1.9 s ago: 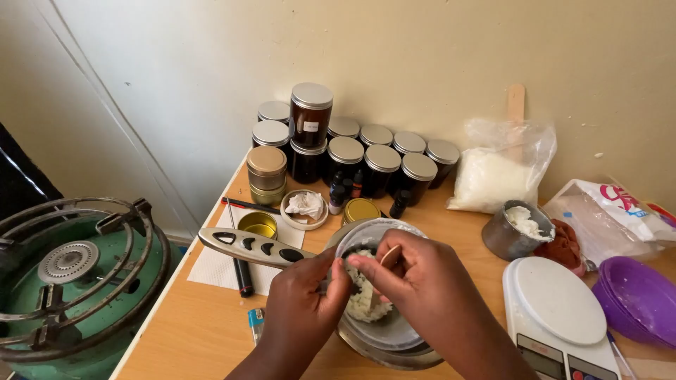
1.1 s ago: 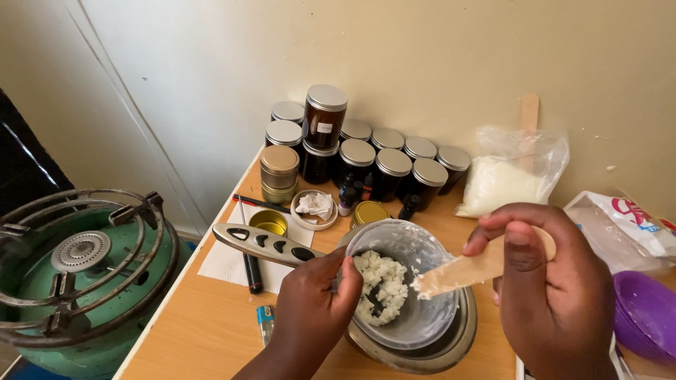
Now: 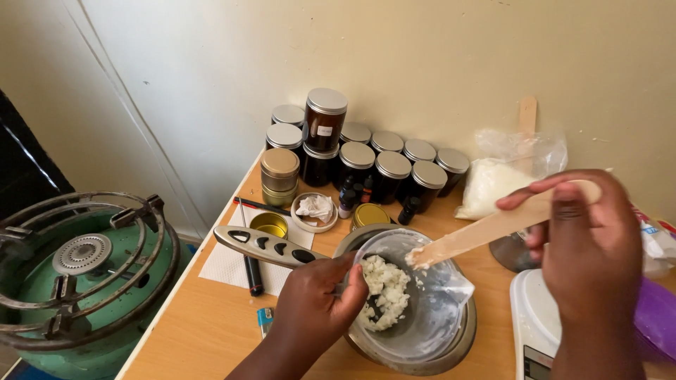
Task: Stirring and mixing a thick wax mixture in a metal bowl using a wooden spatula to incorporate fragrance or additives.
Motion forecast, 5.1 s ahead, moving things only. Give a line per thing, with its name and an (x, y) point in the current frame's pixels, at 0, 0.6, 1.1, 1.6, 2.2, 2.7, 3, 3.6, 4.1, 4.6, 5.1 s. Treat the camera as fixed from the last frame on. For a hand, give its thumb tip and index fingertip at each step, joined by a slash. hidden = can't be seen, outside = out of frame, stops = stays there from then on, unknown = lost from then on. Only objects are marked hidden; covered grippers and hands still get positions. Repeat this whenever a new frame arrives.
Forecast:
clear plastic measuring jug: (408, 296) (402, 290) (405, 290) (400, 286) (401, 286) (402, 287) (401, 287) (402, 287) (400, 285) (398, 283) (398, 293)
wooden stirring spatula: (501, 225) (541, 231) (511, 217) (554, 234) (461, 254) (521, 245) (473, 251) (471, 254) (439, 251) (403, 261) (397, 262)
left hand: (357, 271)/(355, 290) (352, 265)/(357, 283) (353, 266)/(346, 292) (350, 262)/(350, 288) (351, 264)/(357, 283) (351, 263)/(341, 292) (351, 263)/(346, 291) (351, 264)/(364, 276) (346, 260)/(341, 291) (344, 256)/(335, 289) (353, 267)/(359, 286)
right hand: (563, 177)/(541, 192) (667, 195)/(619, 204) (572, 182)/(562, 189) (634, 210)/(598, 219) (498, 259)/(482, 250) (592, 246)/(559, 248) (518, 252)/(505, 250) (492, 233)/(480, 227) (460, 267)/(441, 251) (434, 267)/(403, 262) (405, 255)/(400, 266)

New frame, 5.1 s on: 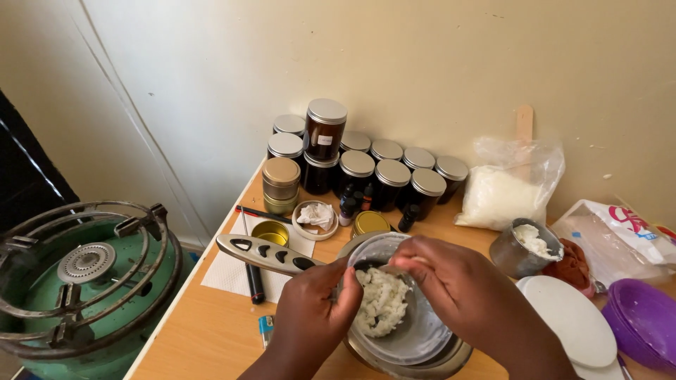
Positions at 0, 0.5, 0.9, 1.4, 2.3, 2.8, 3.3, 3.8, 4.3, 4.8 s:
wooden stirring spatula: (395, 269) (394, 275) (398, 274) (379, 297) (384, 292) (383, 286) (427, 275) (401, 270) (412, 268) (413, 254)
left hand: (352, 274)/(359, 292) (353, 273)/(350, 297) (353, 271)/(368, 271) (352, 269)/(344, 296) (355, 272)/(367, 279) (354, 275)/(360, 289) (352, 274)/(364, 279) (353, 274)/(365, 279) (353, 275)/(357, 290) (353, 276)/(365, 278)
right hand: (402, 262)/(398, 273) (405, 252)/(393, 261) (411, 250)/(404, 260) (400, 301)/(389, 299) (397, 294)/(390, 294) (387, 272)/(375, 282) (467, 244)/(443, 258) (413, 254)/(408, 260) (415, 246)/(410, 258) (400, 246)/(394, 252)

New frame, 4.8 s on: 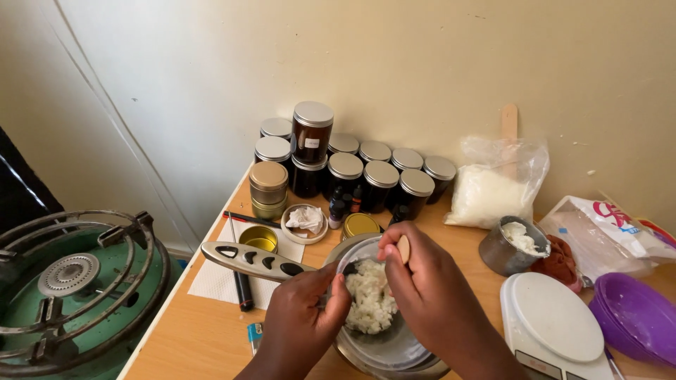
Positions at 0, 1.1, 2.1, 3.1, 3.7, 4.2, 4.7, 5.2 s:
wooden stirring spatula: (400, 256) (385, 269) (385, 268) (384, 289) (395, 257) (400, 286) (380, 290) (386, 266)
left hand: (341, 280)/(354, 282) (343, 280)/(351, 293) (343, 281)/(353, 287) (341, 278)/(357, 280) (342, 277)/(360, 273) (342, 280)/(353, 283) (343, 280)/(344, 297) (343, 281)/(351, 280)
right hand: (388, 249)/(382, 255) (374, 268)/(362, 273) (399, 268)/(378, 262) (385, 287)/(382, 296) (414, 239)/(405, 242) (405, 259)/(398, 271) (385, 266)/(378, 281) (391, 250)/(383, 258)

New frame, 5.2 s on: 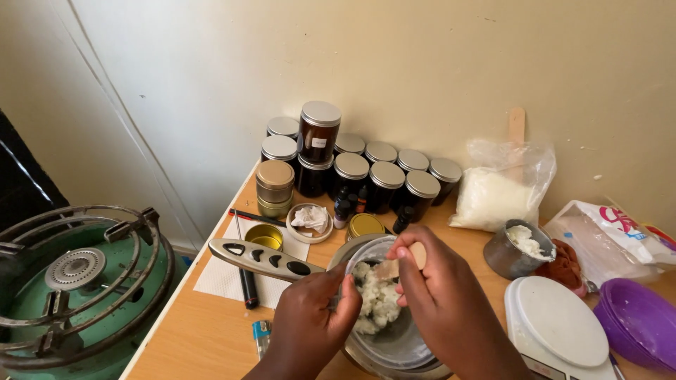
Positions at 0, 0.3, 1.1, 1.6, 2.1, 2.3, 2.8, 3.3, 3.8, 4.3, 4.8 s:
wooden stirring spatula: (394, 267) (409, 287) (407, 291) (398, 277) (391, 282) (395, 272) (387, 282) (390, 278) (390, 284) (402, 276) (412, 279)
left hand: (350, 281)/(358, 280) (350, 280)/(359, 285) (349, 279)/(342, 302) (350, 279)/(350, 299) (350, 280)/(346, 302) (351, 279)/(353, 299) (340, 273)/(347, 295) (343, 270)/(328, 306) stops
right hand: (400, 251)/(391, 259) (415, 258)/(406, 266) (408, 263)/(404, 279) (403, 250)/(398, 263) (396, 260)/(386, 273) (400, 272)/(380, 272) (393, 274)/(380, 282) (401, 285)/(378, 284) (418, 295)/(392, 297) (435, 289)/(413, 289) (452, 293)/(436, 307)

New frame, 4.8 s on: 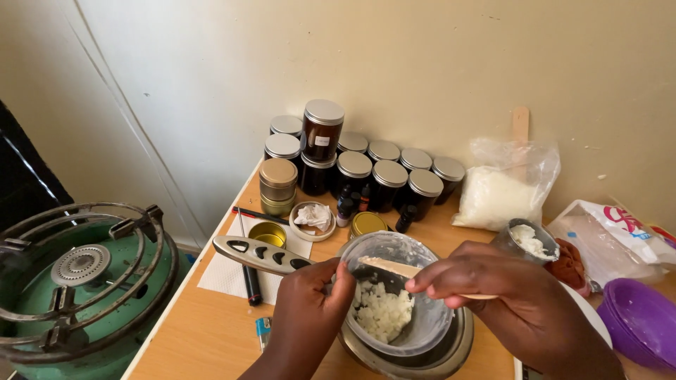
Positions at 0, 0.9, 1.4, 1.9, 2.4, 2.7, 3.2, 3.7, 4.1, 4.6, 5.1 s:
wooden stirring spatula: (414, 274) (400, 279) (407, 271) (394, 265) (403, 258) (403, 259) (400, 265) (403, 278) (392, 278) (424, 273) (409, 272)
left hand: (345, 265)/(334, 301) (345, 267)/(332, 302) (346, 268)/(335, 301) (347, 273)/(334, 307) (346, 271)/(331, 306) (359, 279)/(350, 307) (346, 275)/(336, 308) (346, 277)/(335, 305) (349, 276)/(341, 302) stops
right hand: (454, 289)/(438, 303) (436, 292)/(413, 302) (416, 283)/(398, 271) (395, 239)/(384, 257) (411, 223)/(399, 233) (412, 223)/(397, 234) (408, 228)/(393, 238) (402, 256)/(401, 256) (395, 258)/(386, 257) (431, 246)/(424, 260) (423, 243)/(411, 251)

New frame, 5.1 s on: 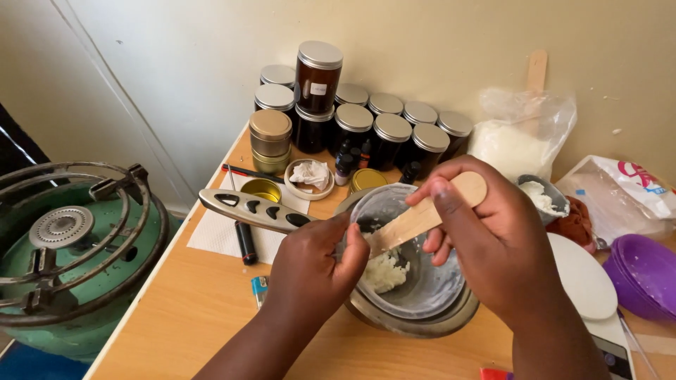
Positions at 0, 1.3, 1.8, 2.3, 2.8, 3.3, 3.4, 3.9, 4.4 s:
wooden stirring spatula: (420, 217) (399, 219) (404, 254) (388, 218) (413, 235) (397, 233) (406, 243) (406, 211) (423, 212)
left hand: (355, 231)/(342, 257) (353, 230)/(364, 241) (354, 232)/(358, 248) (354, 226)/(357, 245) (352, 225)/(353, 249) (354, 228)/(348, 254) (354, 228)/(353, 252) (352, 227)/(360, 246) (348, 222)/(336, 258)
right hand: (437, 183)/(423, 195) (414, 195)/(401, 200) (393, 232)/(402, 255) (397, 197)/(387, 205) (408, 214)/(403, 229) (405, 199)/(396, 222) (405, 206)/(407, 232) (406, 185)/(395, 194) (438, 174)/(422, 188)

